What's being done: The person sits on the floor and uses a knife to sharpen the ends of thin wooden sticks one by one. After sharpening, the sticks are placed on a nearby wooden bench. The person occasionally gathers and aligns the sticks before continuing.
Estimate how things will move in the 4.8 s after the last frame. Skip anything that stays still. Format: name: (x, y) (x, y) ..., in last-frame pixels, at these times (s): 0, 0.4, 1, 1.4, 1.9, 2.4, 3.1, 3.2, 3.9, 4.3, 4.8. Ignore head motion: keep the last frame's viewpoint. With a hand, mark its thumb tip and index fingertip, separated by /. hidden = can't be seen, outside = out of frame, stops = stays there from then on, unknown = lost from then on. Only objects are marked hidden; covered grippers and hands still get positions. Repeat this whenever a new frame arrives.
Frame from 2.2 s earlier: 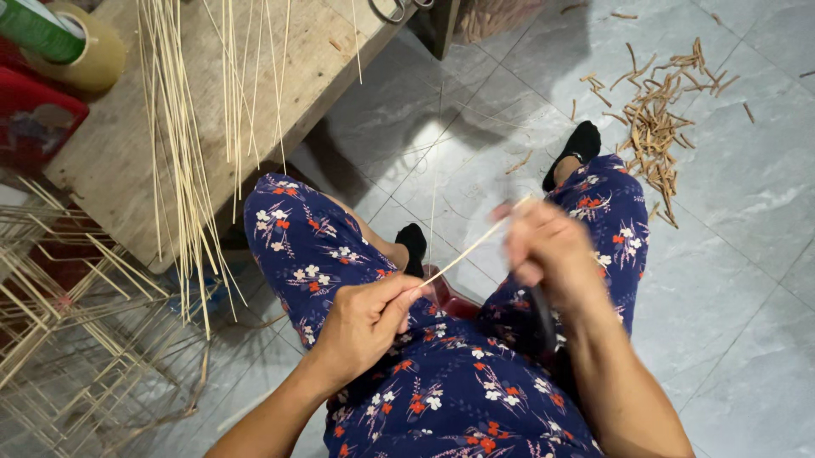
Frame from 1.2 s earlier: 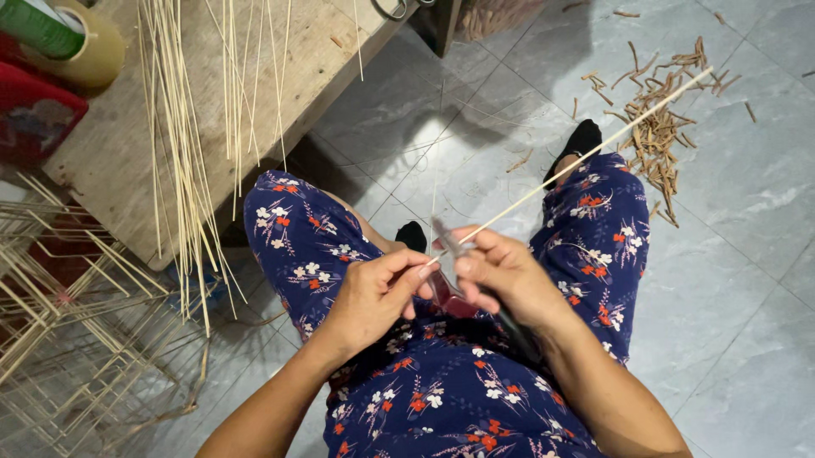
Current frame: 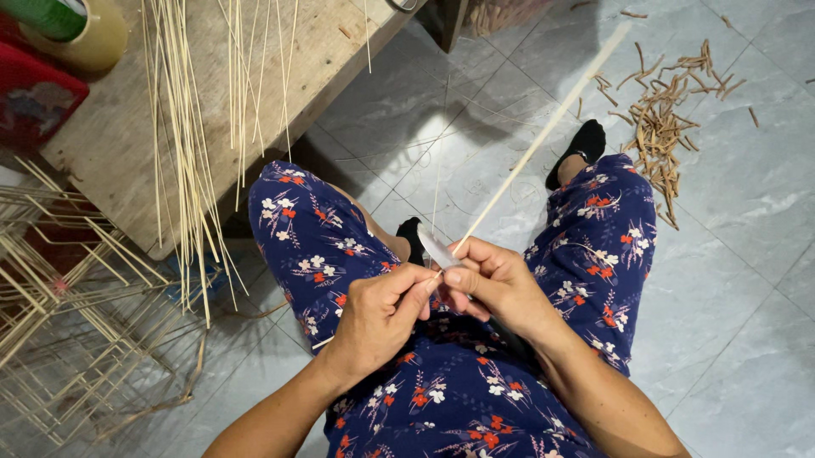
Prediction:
black-handled knife: (474, 295) (477, 296) (480, 299) (479, 293) (531, 260) (503, 276) (531, 253) (543, 245) (532, 244) (526, 237) (506, 242)
thin wooden stick: (490, 206) (525, 199) (522, 202) (504, 203) (496, 245) (495, 229) (424, 276) (408, 287) (343, 175) (161, 112) hidden
left hand: (431, 283)/(440, 283) (427, 287)/(437, 285) (426, 288)/(435, 287) (433, 290)/(442, 289) (414, 306)/(428, 302) (441, 295)/(451, 266) (397, 296)/(414, 289) (386, 300)/(405, 294) (308, 246)/(325, 243) (157, 122)/(159, 120) (267, 77)/(268, 69)
right hand: (456, 265)/(443, 261) (459, 277)/(447, 255) (462, 272)/(450, 262) (463, 262)/(453, 262) (520, 223)/(509, 221) (483, 243)/(475, 236) (524, 208)/(510, 208) (533, 203)/(519, 203) (518, 196)/(511, 177) (510, 194)/(499, 187) (482, 210)/(476, 207)

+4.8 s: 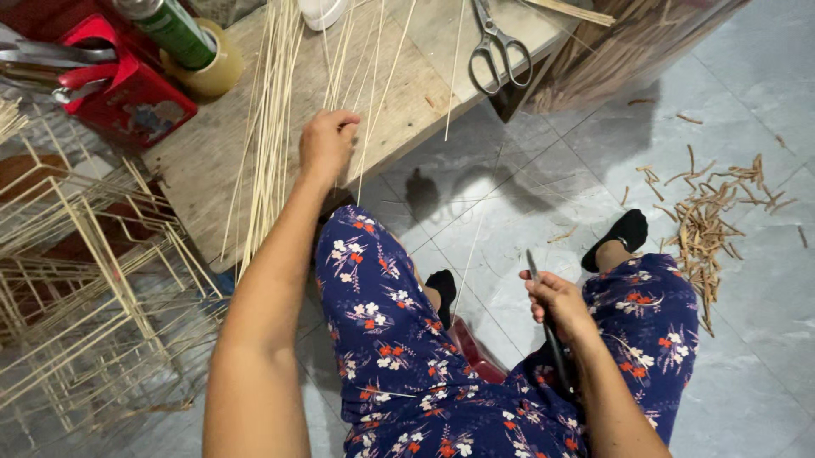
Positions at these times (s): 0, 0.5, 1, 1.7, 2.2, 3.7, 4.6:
black-handled knife: (548, 321) (534, 318) (531, 323) (550, 326) (575, 376) (571, 415) (532, 398)
thin wooden stick: (395, 61) (395, 61) (390, 60) (486, 180) (708, 268) (617, 324) (588, 319)
left hand: (352, 127)/(354, 120) (375, 107)/(366, 105) (378, 88)/(375, 77) (464, 217)/(476, 214) (513, 351)/(523, 344) (495, 380)/(505, 378) (499, 367)/(507, 361)
right hand: (529, 284)/(522, 279) (514, 284)/(506, 276) (515, 287)/(512, 276) (540, 295)/(528, 289) (565, 357)/(550, 314) (559, 356)/(545, 347) (526, 372)/(508, 344)

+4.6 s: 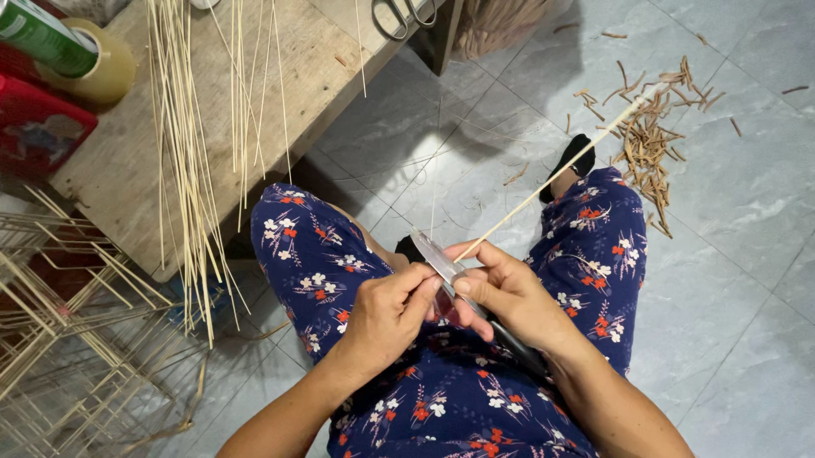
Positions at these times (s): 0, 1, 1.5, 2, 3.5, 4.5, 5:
black-handled knife: (474, 302) (507, 271) (536, 244) (603, 220) (616, 223) (504, 301) (484, 295)
thin wooden stick: (509, 216) (490, 240) (447, 273) (410, 264) (412, 295) (499, 207) (482, 222)
left hand: (437, 280)/(445, 274) (422, 298)/(433, 288) (408, 307)/(419, 299) (377, 302)/(390, 292) (381, 311)/(393, 315) (431, 267)/(452, 274) (436, 271)/(447, 282)
right hand: (462, 279)/(445, 260) (495, 243)/(479, 242) (530, 215)/(511, 214) (608, 176)/(598, 163) (624, 159)/(634, 131) (486, 272)/(462, 237) (466, 292)/(454, 241)

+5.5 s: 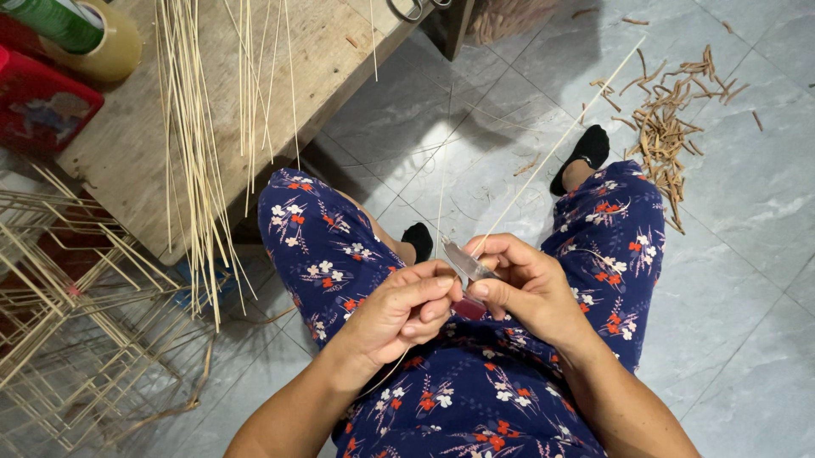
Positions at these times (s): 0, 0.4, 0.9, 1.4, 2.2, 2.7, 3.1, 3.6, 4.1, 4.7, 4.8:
black-handled knife: (494, 293) (497, 290) (521, 276) (516, 281) (489, 290) (494, 283) (516, 269) (508, 273) stops
thin wooden stick: (497, 223) (494, 229) (474, 261) (497, 245) (465, 235) (453, 238) (373, 188) (190, 153) hidden hidden hidden
thin wooden stick: (290, 51) (290, 51) (290, 51) (290, 51) (290, 51) (290, 51) (290, 51) (290, 51) (290, 51) (296, 44) (279, 28)
left hand: (444, 278)/(451, 294) (443, 277)/(453, 291) (443, 286)/(452, 301) (441, 288)/(447, 307) (427, 274)/(440, 274) (426, 271)/(438, 267) (346, 248)/(360, 242) (190, 154)/(197, 149) (280, 124)/(272, 126) (306, 133)/(298, 126) (298, 119)/(294, 117)
right hand: (476, 285)/(465, 250) (478, 281)/(466, 249) (505, 257)/(495, 225) (498, 265)/(491, 240) (475, 281)/(456, 235) (474, 257)/(458, 228) (501, 231)/(488, 203) (491, 233)/(481, 222) stops

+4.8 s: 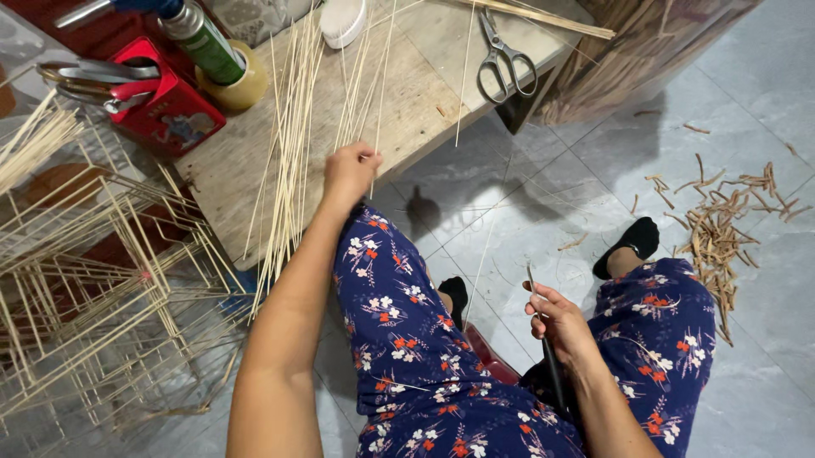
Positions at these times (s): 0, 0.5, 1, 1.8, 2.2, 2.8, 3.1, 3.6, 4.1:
black-handled knife: (545, 341) (543, 342) (551, 355) (669, 347) (593, 357) (576, 335) (591, 325) (528, 335) (528, 294)
thin wooden stick: (383, 83) (402, 127) (570, 261) (548, 308) (511, 323) (429, 337) (467, 356) (466, 301) (504, 256)
left hand: (377, 160)/(374, 157) (393, 193)/(400, 184) (430, 340)/(438, 338) (364, 344)/(373, 332) (512, 330)/(525, 320) (480, 316)/(489, 322) (512, 334)/(519, 336) (493, 234)/(505, 230) (522, 240)/(517, 210)
right hand: (534, 299)/(526, 288) (532, 299)/(523, 286) (538, 320)/(522, 276) (676, 312)/(667, 278) (583, 322)/(566, 284) (550, 313)/(555, 274) (582, 276)/(591, 251) (511, 305)/(494, 294) (511, 258)/(506, 267)

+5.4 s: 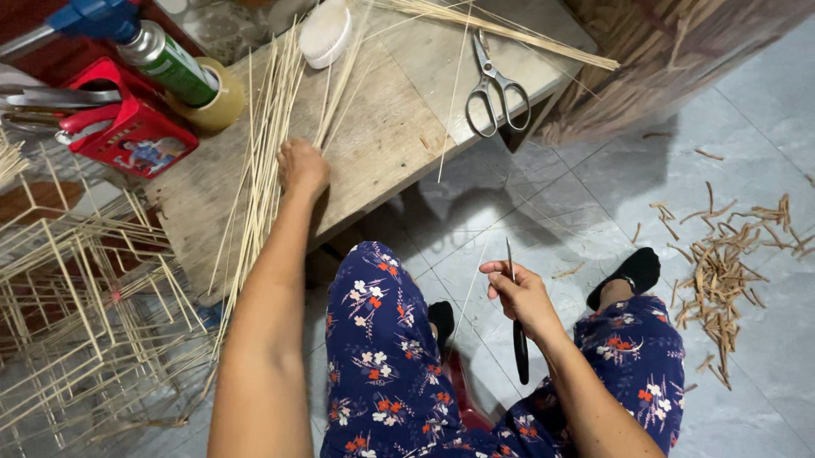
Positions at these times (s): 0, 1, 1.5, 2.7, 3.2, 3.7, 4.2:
black-handled knife: (516, 312) (517, 315) (519, 312) (549, 302) (565, 246) (596, 119) (542, 146)
small bunch of thin wooden sticks: (326, 121) (323, 113) (337, 113) (434, 65) (465, 73) (438, 73) (448, 97)
tight bundle of thin wooden sticks: (509, 33) (509, 33) (509, 33) (509, 33) (509, 33) (491, 45) (476, 64)
left hand: (312, 154)/(296, 143) (321, 142)/(306, 145) (332, 139)/(324, 142) (438, 96)/(431, 104) (450, 107)/(442, 109) (441, 105)/(449, 109) (472, 97)/(474, 110)
right hand: (493, 276)/(484, 269) (495, 278)/(486, 271) (496, 277)/(486, 271) (529, 265)/(518, 259) (543, 207)/(533, 200) (570, 107)/(575, 71) (523, 153)/(527, 147)

